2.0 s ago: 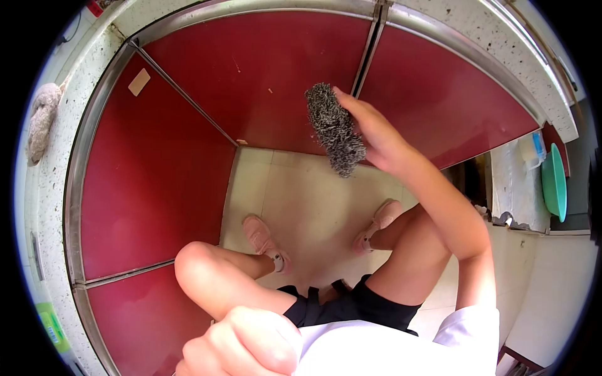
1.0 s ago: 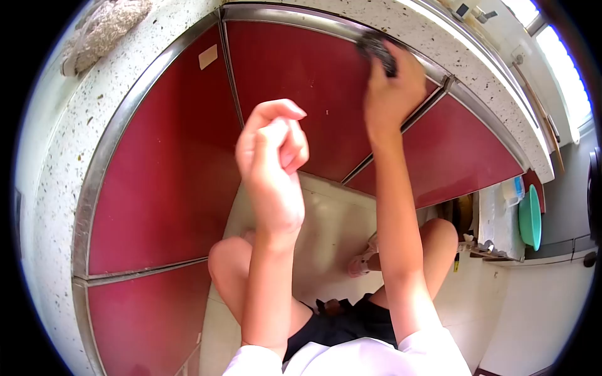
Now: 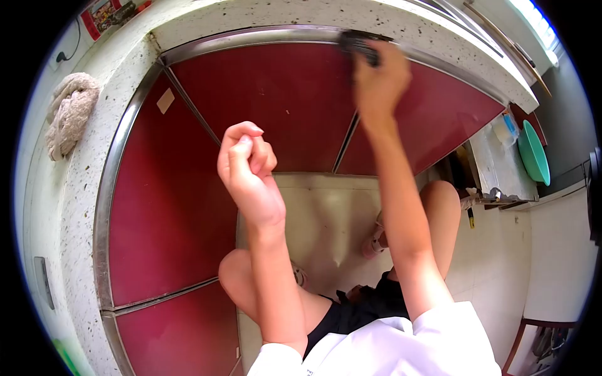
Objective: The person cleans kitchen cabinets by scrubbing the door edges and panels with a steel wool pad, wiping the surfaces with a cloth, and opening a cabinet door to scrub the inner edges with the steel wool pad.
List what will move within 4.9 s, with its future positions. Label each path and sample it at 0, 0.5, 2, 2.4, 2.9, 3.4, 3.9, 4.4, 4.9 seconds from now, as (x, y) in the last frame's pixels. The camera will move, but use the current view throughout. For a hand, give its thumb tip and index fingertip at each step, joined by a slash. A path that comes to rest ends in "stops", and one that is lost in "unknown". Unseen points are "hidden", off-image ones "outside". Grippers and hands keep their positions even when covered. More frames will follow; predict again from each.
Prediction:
steel wool pad: (358, 47) (302, 44) (347, 126) (340, 134) (353, 132) (436, 117) (428, 133) (453, 124) (483, 26)
beige cloth: (71, 113) (71, 113) (71, 113) (71, 113) (71, 113) (71, 113) (71, 113) (74, 83) (338, 53)
left hand: (242, 137)/(260, 129) (247, 133)/(265, 128) (338, 124)/(333, 119) (334, 131)/(324, 122) (342, 133)/(335, 124) (382, 71)/(378, 62) (259, 39)/(234, 2) (79, 69)/(70, 75) (351, 49)/(304, 31)
right hand: (357, 53)/(366, 43) (304, 55)/(303, 43) (370, 110)/(348, 112) (361, 116)/(338, 110) (375, 114)/(348, 104) (450, 95)/(420, 90) (442, 116)/(419, 113) (471, 108)/(439, 97) (475, 29)/(472, 6)

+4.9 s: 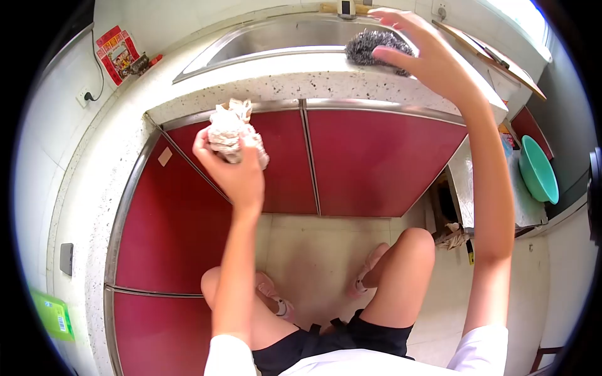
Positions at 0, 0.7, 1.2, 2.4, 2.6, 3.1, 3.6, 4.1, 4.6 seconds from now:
steel wool pad: (376, 49) hidden hidden hidden hidden hidden (367, 60) stops
beige cloth: (235, 133) (333, 115) (323, 114) (330, 121) (367, 126) (446, 182) (413, 159) (397, 183) (415, 169)
left hand: (237, 130)/(208, 126) (344, 121)/(332, 101) (335, 119)/(319, 101) (360, 133)/(358, 105) (406, 134)/(414, 113) (461, 145)/(470, 124) (430, 133)/(424, 127) (376, 152)/(375, 154) (388, 169)/(398, 174)
right hand: (375, 55)/(367, 30) (400, 153)/(391, 152) (411, 157)/(400, 156) (428, 155)/(417, 152) (423, 154)/(413, 153) (483, 165)/(477, 156) (411, 179)/(411, 168) (412, 153)/(400, 165) (421, 156)/(428, 142)

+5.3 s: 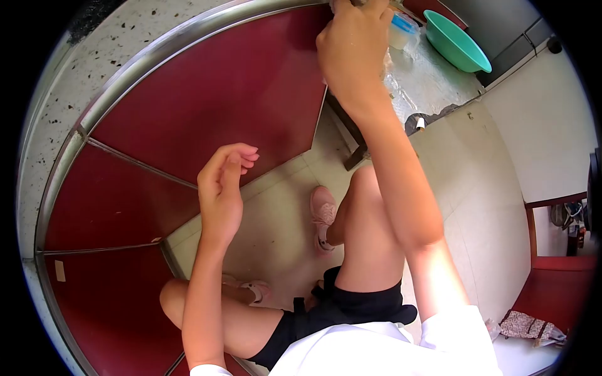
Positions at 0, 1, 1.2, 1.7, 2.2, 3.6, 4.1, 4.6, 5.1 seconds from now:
beige cloth: (357, 5) (167, 107) (299, 63) (137, 162) (180, 103) (103, 175) (191, 194) (302, 45) (102, 152)
left hand: (232, 149)/(254, 153) (200, 202)/(206, 194) (188, 224)/(190, 216) (151, 235)/(150, 228) (152, 235)/(152, 228) (124, 217)/(124, 208) (94, 210)/(111, 186) (102, 214)/(119, 202) (124, 227)/(134, 220)
right hand: (346, 26)/outside (172, 108)/(152, 92) (299, 30)/outside (128, 130)/(111, 110) (176, 98)/(156, 84) (101, 162)/(82, 151) (165, 137)/(170, 141) (312, 4)/(308, 5) (94, 158)/(82, 139)

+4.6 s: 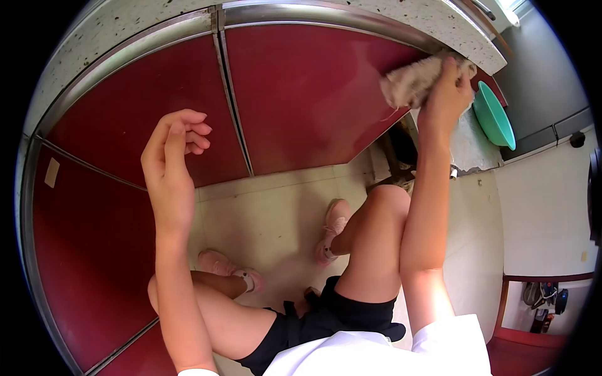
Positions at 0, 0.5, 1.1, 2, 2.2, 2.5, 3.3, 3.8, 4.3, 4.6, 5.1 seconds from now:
beige cloth: (419, 80) (232, 53) (395, 64) (245, 140) (248, 148) (212, 122) hidden hidden hidden hidden hidden
red cabinet door: (310, 94) (310, 94) (310, 94) (310, 94) (310, 94) (310, 94) (310, 94) (317, 103) (328, 122) (341, 127) (334, 143)
left hand: (175, 119)/(202, 120) (185, 153)/(199, 151) (186, 160)/(193, 154) (244, 165)/(195, 110) (255, 156)/(233, 120) (190, 125)/(178, 114) unknown
right hand: (447, 59)/(440, 56) (205, 54)/(204, 25) (393, 58)/(403, 38) (248, 92)/(233, 79) (248, 125)/(243, 106) (230, 136)/(223, 110) (326, 57)/(297, 25) (322, 29)/(299, 16) (370, 89)/(321, 50) (359, 94)/(328, 58) (293, 207)/(310, 199)

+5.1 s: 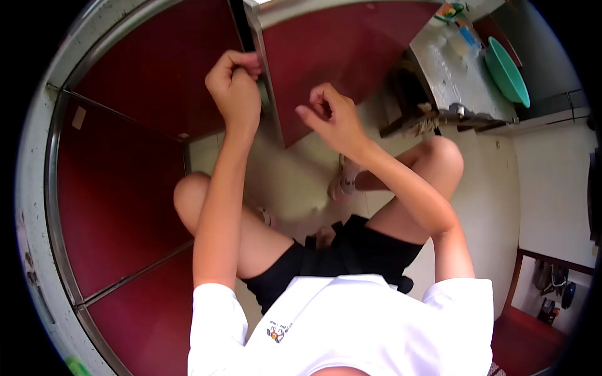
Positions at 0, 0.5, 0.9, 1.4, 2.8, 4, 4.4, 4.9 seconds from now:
red cabinet door: (334, 56) (371, 95) (421, 112) (427, 129) (415, 160) (459, 108) (451, 110) (451, 110)
left hand: (245, 69)/(261, 61) (309, 141)/(336, 136) (367, 179)/(398, 171) (228, 101)/(250, 87) (193, 171)/(194, 184) (204, 200)/(211, 210) (192, 191)/(201, 202) (197, 179)/(207, 188)
right hand: (301, 109)/(315, 103) (321, 177)/(335, 184) (347, 183)/(357, 188) (385, 187)/(392, 183) (437, 181)/(445, 165) (473, 197)/(486, 167) (423, 150)/(436, 119) unknown

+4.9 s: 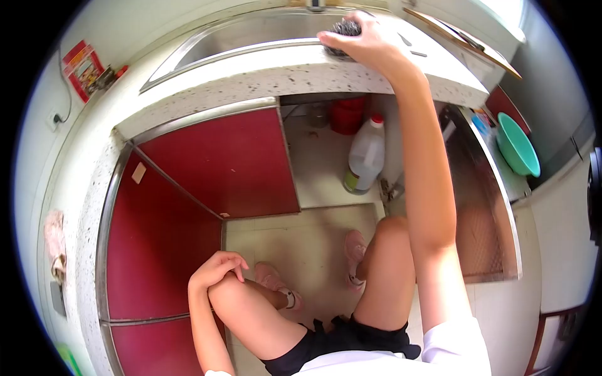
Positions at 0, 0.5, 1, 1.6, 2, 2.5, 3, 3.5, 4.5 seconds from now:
steel wool pad: (344, 36) (296, 148) (307, 151) (290, 174) (282, 202) (270, 227) (264, 234) (273, 233) (300, 181)
red cabinet door: (226, 160) (226, 160) (226, 160) (218, 173) (199, 194) (187, 215) (190, 220) (195, 209) (209, 178)
left hand: (239, 261)/(245, 269) (256, 160)/(266, 154) (256, 164)/(264, 157) (206, 186)/(212, 180) (185, 214)/(193, 198) (146, 235)/(149, 217) (150, 229)/(150, 212) (225, 233)/(191, 212) (260, 209)/(210, 192)
right hand: (321, 36)/(352, 18) (288, 152)/(292, 125) (315, 131)/(313, 144) (290, 161)/(288, 180) (280, 192)/(281, 206) (269, 215)/(271, 228) (263, 220)/(265, 233) (267, 212)/(265, 229) (306, 149)/(291, 151)

